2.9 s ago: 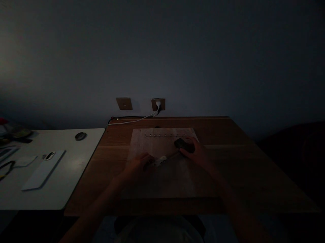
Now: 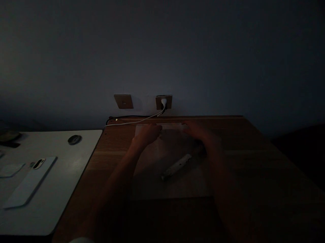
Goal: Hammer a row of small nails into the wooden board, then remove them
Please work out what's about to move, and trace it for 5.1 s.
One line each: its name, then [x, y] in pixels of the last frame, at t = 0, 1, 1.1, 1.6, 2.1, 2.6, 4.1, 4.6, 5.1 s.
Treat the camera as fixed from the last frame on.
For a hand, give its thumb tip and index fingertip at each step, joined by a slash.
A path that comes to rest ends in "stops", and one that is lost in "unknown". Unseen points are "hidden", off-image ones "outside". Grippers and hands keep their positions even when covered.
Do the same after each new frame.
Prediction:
right hand: [184, 130]/[181, 125] [181, 130]/[180, 128] [182, 130]/[180, 129] [184, 129]/[180, 127] [180, 130]/[179, 129] [179, 130]/[177, 128] [178, 130]/[175, 128] [177, 130]/[174, 129] [174, 130]/[171, 130]

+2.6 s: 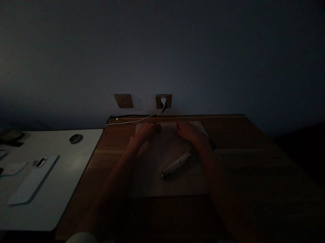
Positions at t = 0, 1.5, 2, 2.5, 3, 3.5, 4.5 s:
right hand: [179, 129]/[177, 127] [178, 129]/[175, 127] [177, 129]/[174, 128] [174, 129]/[171, 129] stops

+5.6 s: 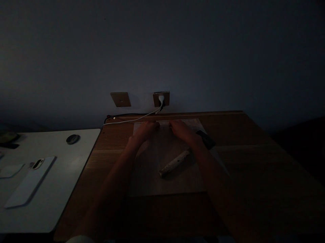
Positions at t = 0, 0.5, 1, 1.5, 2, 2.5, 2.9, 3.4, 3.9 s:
left hand: [156, 128]/[158, 129] [156, 128]/[158, 129] [160, 129]/[161, 128] [160, 137]/[165, 137] [152, 132]/[155, 127] [147, 128]/[151, 130] [155, 132]/[158, 134] [157, 130]/[157, 127] [140, 145]/[143, 138]
right hand: [172, 127]/[168, 126] [173, 126]/[168, 126] [174, 128]/[168, 127] [169, 138]/[166, 138] [168, 137]/[165, 137] [173, 126]/[170, 127] [165, 127]/[161, 127] [169, 128]/[165, 126] [200, 146]/[193, 140]

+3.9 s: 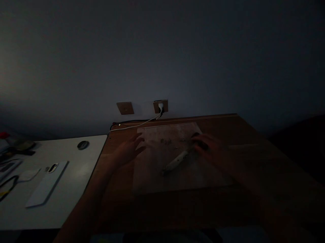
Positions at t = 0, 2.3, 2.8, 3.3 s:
left hand: [144, 146]/[146, 141] [165, 158]/[165, 150] [137, 159]/[141, 153] [145, 143]/[146, 141]

